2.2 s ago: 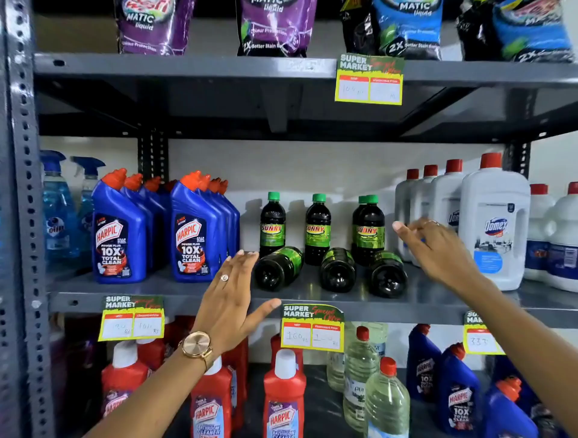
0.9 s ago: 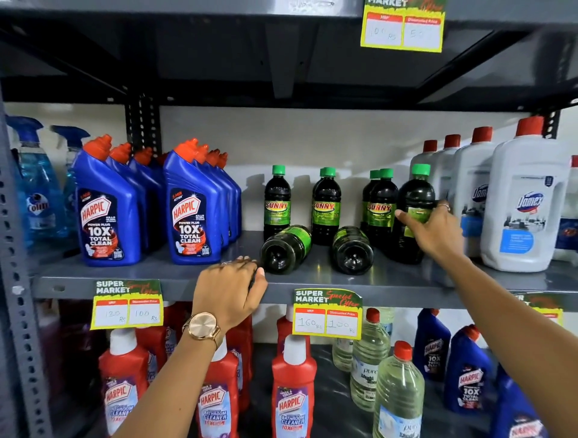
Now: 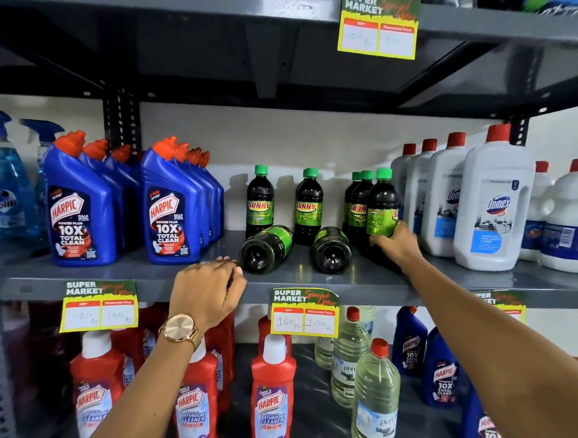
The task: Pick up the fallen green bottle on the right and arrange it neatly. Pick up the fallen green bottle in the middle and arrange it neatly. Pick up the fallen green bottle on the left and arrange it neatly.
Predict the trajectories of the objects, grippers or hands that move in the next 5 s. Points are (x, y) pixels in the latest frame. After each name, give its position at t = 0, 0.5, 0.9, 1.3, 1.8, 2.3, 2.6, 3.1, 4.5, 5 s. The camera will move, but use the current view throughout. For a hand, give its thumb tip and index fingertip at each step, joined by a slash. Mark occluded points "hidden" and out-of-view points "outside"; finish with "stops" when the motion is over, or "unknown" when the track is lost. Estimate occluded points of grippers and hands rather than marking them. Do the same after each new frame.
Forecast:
dark Sunny bottle with green cap: (331, 250) (331, 250) (331, 250) (330, 251) (326, 214) (325, 212) (324, 213) (319, 213) stops
dark Sunny bottle with green cap: (266, 249) (266, 249) (266, 249) (266, 249) (266, 249) (266, 249) (266, 249) (266, 249) (265, 248) (265, 213)
right hand: (368, 238)/(385, 231) (362, 242)/(391, 237) (364, 213)/(404, 217) (311, 233)/(337, 253) (306, 224)/(339, 225) (307, 242)/(330, 224) (313, 244)/(325, 233) (301, 247)/(329, 230) (251, 225)/(272, 245) (251, 216)/(283, 226)

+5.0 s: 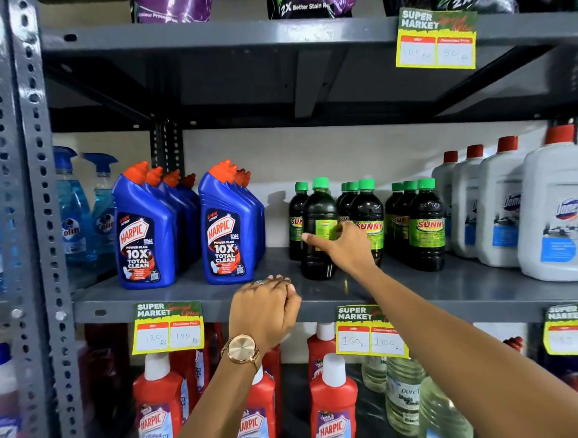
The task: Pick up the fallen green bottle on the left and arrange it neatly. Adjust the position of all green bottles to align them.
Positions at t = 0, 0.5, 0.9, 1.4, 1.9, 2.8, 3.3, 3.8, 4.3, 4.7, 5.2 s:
dark Sunny bottle with green cap: (320, 229) (313, 228) (311, 227) (308, 227) (307, 227) (307, 224) (305, 225) (305, 225) (311, 226) stops
left hand: (288, 288)/(285, 301) (287, 289)/(284, 301) (286, 288)/(283, 302) (287, 287)/(283, 302) (286, 288)/(284, 303) (334, 268)/(280, 228) (321, 266)/(291, 249) (320, 267)/(288, 249) (333, 275)/(299, 229) (413, 285)/(400, 276) (413, 283)/(401, 273)
right hand: (304, 233)/(336, 242) (298, 254)/(318, 242) (299, 258)/(317, 245) (289, 263)/(317, 246) (294, 262)/(314, 245) (356, 264)/(376, 253) (350, 262)/(371, 249) (350, 262)/(369, 250) (389, 265)/(400, 267) (419, 262)/(436, 247) (419, 259)/(437, 253)

